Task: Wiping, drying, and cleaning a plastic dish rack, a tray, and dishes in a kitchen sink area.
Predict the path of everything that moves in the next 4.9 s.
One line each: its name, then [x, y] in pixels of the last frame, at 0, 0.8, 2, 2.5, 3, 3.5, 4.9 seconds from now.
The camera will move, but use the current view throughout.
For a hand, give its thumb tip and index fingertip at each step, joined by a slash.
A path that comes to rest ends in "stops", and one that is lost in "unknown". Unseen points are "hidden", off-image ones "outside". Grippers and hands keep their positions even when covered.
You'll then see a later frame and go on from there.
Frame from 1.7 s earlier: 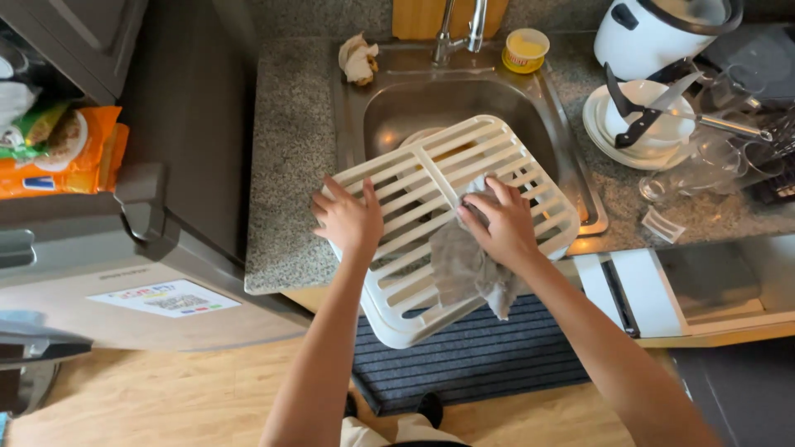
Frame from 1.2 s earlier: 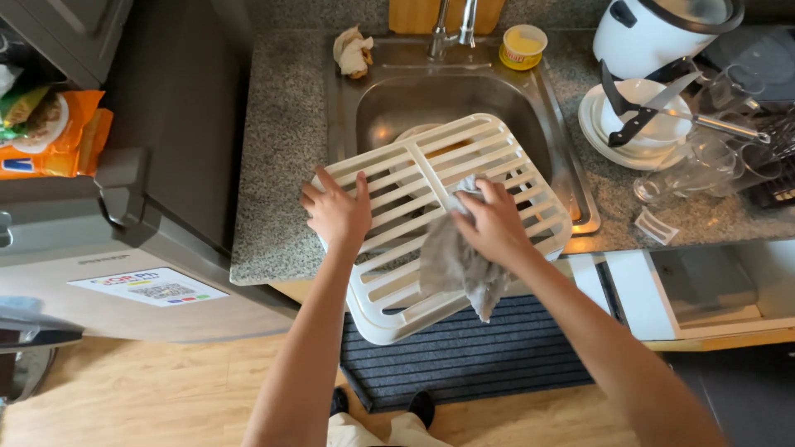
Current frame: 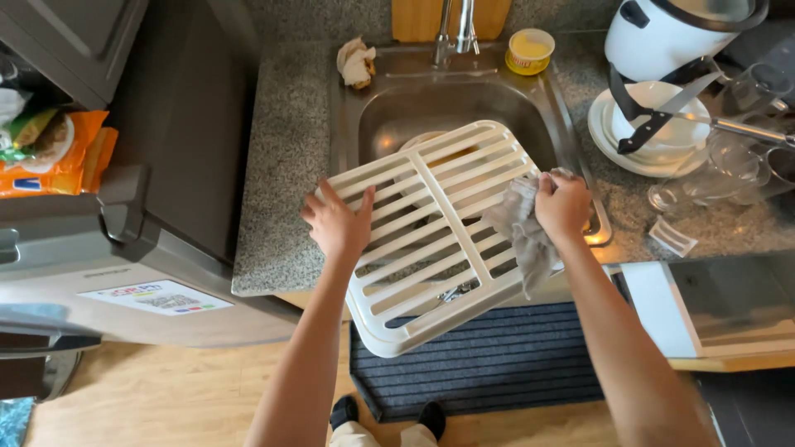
white slotted plastic dish rack: [447, 231] [442, 233] [429, 254] [430, 261] [438, 252] [435, 244] [446, 244]
light gray wiping cloth: [524, 230] [512, 232] [373, 296] [352, 299] [392, 272] [451, 242] [511, 211]
left hand: [374, 190]/[323, 180] [371, 189]/[316, 182] [325, 192]/[317, 184] [320, 195]/[325, 191] [322, 199]/[325, 194] [370, 196]/[334, 177] [357, 197]/[340, 184]
right hand: [543, 179]/[547, 176] [499, 185]/[503, 178] [332, 264]/[329, 256] [329, 246]/[332, 237] [420, 213]/[431, 202] [473, 186]/[498, 167] [505, 162]/[508, 153]

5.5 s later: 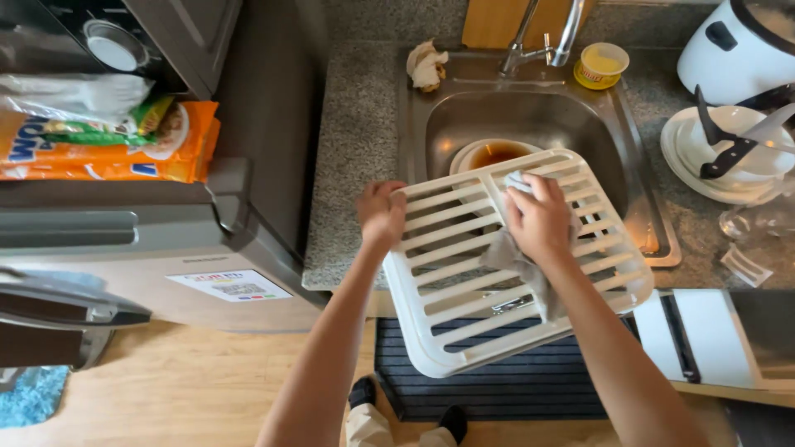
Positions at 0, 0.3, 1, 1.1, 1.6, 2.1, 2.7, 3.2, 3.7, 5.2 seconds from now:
white slotted plastic dish rack: [515, 258] [512, 262] [510, 272] [510, 271] [502, 267] [507, 265] [500, 267] [512, 265] [513, 259] [518, 278]
light gray wiping cloth: [519, 251] [522, 259] [440, 265] [429, 265] [433, 262] [437, 252] [510, 247] [544, 240] [574, 214] [574, 231]
left hand: [402, 194]/[405, 187] [381, 184]/[406, 185] [364, 186]/[402, 187] [367, 188]/[404, 188] [388, 189]/[403, 187] [393, 193]/[400, 188] [420, 201]/[400, 194] [418, 195]/[394, 191] [447, 204]/[399, 188] [432, 198]/[396, 193]
right hand: [506, 197]/[506, 190] [493, 203]/[496, 197] [393, 230]/[387, 221] [410, 209]/[408, 202] [403, 209]/[405, 198] [398, 212]/[398, 206] [513, 183]/[514, 177] [547, 183]/[545, 177] [596, 157]/[594, 156] [580, 178]/[579, 156]

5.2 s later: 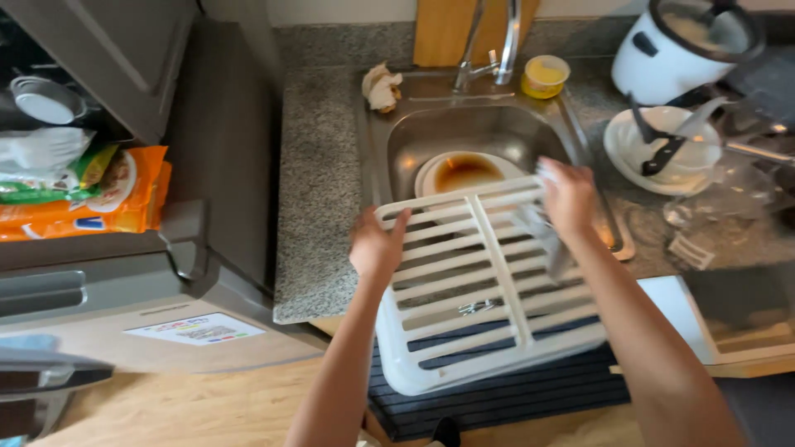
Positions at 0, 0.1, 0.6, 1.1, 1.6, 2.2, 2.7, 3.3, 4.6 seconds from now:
white slotted plastic dish rack: [499, 279] [501, 287] [491, 267] [479, 247] [439, 193] [344, 150] [322, 188] [338, 174] [336, 177]
light gray wiping cloth: [544, 230] [570, 237] [613, 334] [638, 295] [656, 223] [507, 197] [425, 245] [407, 253] [502, 214]
left hand: [410, 212]/[375, 211] [412, 212]/[379, 214] [405, 204]/[376, 212] [370, 206]/[347, 221] [290, 211]/[284, 233] [164, 172]/[262, 168] [270, 146]/[250, 142] [361, 204]/[333, 188] [471, 188]/[459, 166]
right hand: [543, 180]/[540, 160] [576, 191]/[583, 173] [619, 258]/[610, 279] [595, 212]/[595, 233] [582, 165]/[561, 159] [406, 179]/[435, 164] [374, 242]/[387, 232] [378, 260]/[391, 254] [495, 163]/[497, 177]

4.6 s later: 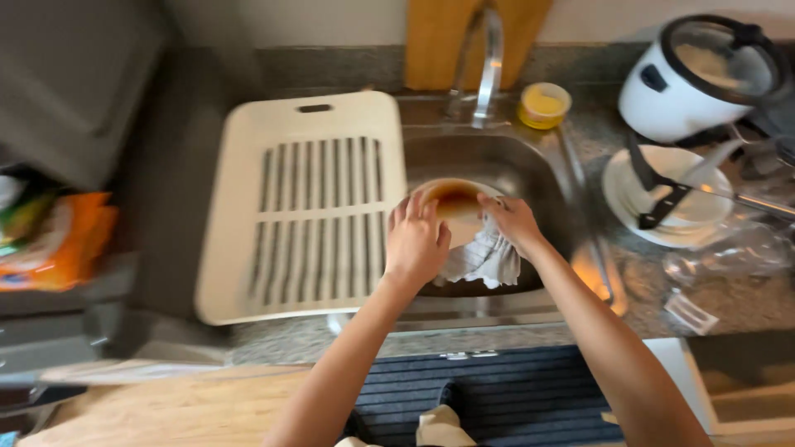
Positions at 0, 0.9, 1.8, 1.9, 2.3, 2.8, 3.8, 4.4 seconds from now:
light gray wiping cloth: [482, 255] [662, 207] [767, 387] [748, 394] [751, 399] [748, 388] outside outside
gray plastic drip tray: [745, 372] [745, 372] [745, 372] [745, 372] [718, 374] [740, 376] [752, 386] outside
left hand: [445, 229]/[434, 203] [663, 257]/[652, 225] [730, 385]/[715, 375] [698, 379]/[690, 378] [625, 364]/[601, 362] [676, 376]/[643, 373] [670, 380]/[665, 374] [716, 421]/[707, 405]
right hand: [477, 200]/[481, 212] [664, 197]/[683, 181] [772, 372]/[774, 384] [752, 379]/[752, 382] [754, 382]/[750, 380] [757, 376]/[753, 366] outside outside

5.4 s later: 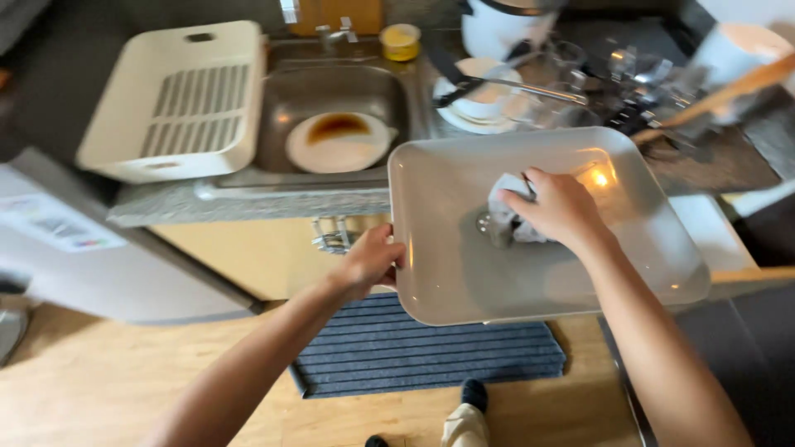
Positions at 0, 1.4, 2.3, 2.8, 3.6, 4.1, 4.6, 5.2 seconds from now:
light gray wiping cloth: [509, 209] [365, 55] [388, 19] [373, 31] [342, 55] [454, 159] [373, 223] [323, 249]
gray plastic drip tray: [540, 226] outside outside outside [168, 58] [316, 160] [340, 217] [342, 206]
left hand: [402, 259]/[408, 235] [134, 59]/[106, 12] [230, 89]/[233, 76] [127, 59]/[138, 37] [120, 139]/[152, 143] [272, 203]/[281, 202] [288, 248]/[291, 251] [274, 215]/[285, 238]
right hand: [502, 197]/[532, 196] [366, 33]/[375, 15] outside outside [353, 51]/[336, 7] [453, 167]/[453, 135] [372, 212]/[383, 188] [323, 236]/[310, 213]

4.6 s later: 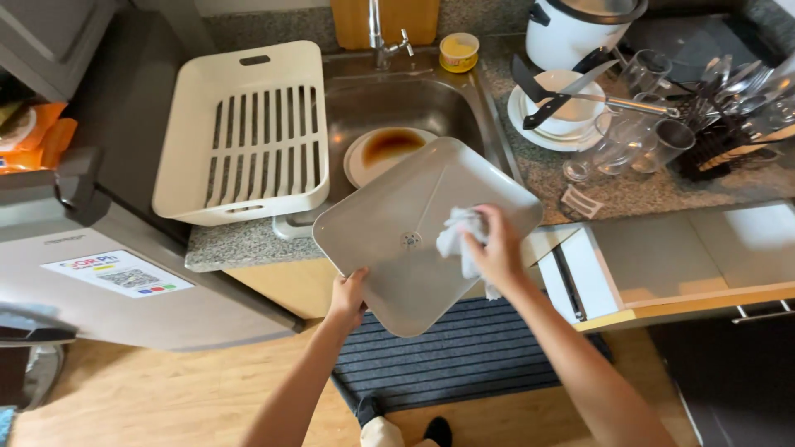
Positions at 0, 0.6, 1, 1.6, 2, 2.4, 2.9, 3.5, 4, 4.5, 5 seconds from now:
light gray wiping cloth: [465, 242] [405, 268] [442, 214] [474, 201] [390, 216] [473, 195] [371, 219] [383, 235] [413, 252] [391, 234] [433, 244]
gray plastic drip tray: [425, 236] [441, 228] [425, 224] [440, 226] [448, 224] [451, 222] [443, 219] [447, 225] stops
left hand: [362, 266]/[362, 268] [349, 234]/[356, 256] [348, 234]/[323, 197] [386, 233]/[344, 194] [385, 232]/[340, 194] [387, 228]/[334, 188] [342, 206]/[326, 194] [345, 204]/[336, 190] [348, 213]/[338, 194] stops
right hand: [463, 231]/[476, 206] [403, 254]/[390, 232] [452, 192]/[457, 179] [474, 183]/[484, 163] [388, 210]/[392, 184] [468, 188]/[476, 163] [368, 225]/[367, 197] [364, 232]/[357, 199] [406, 245]/[390, 219] [385, 239]/[385, 210] [425, 247]/[421, 218]

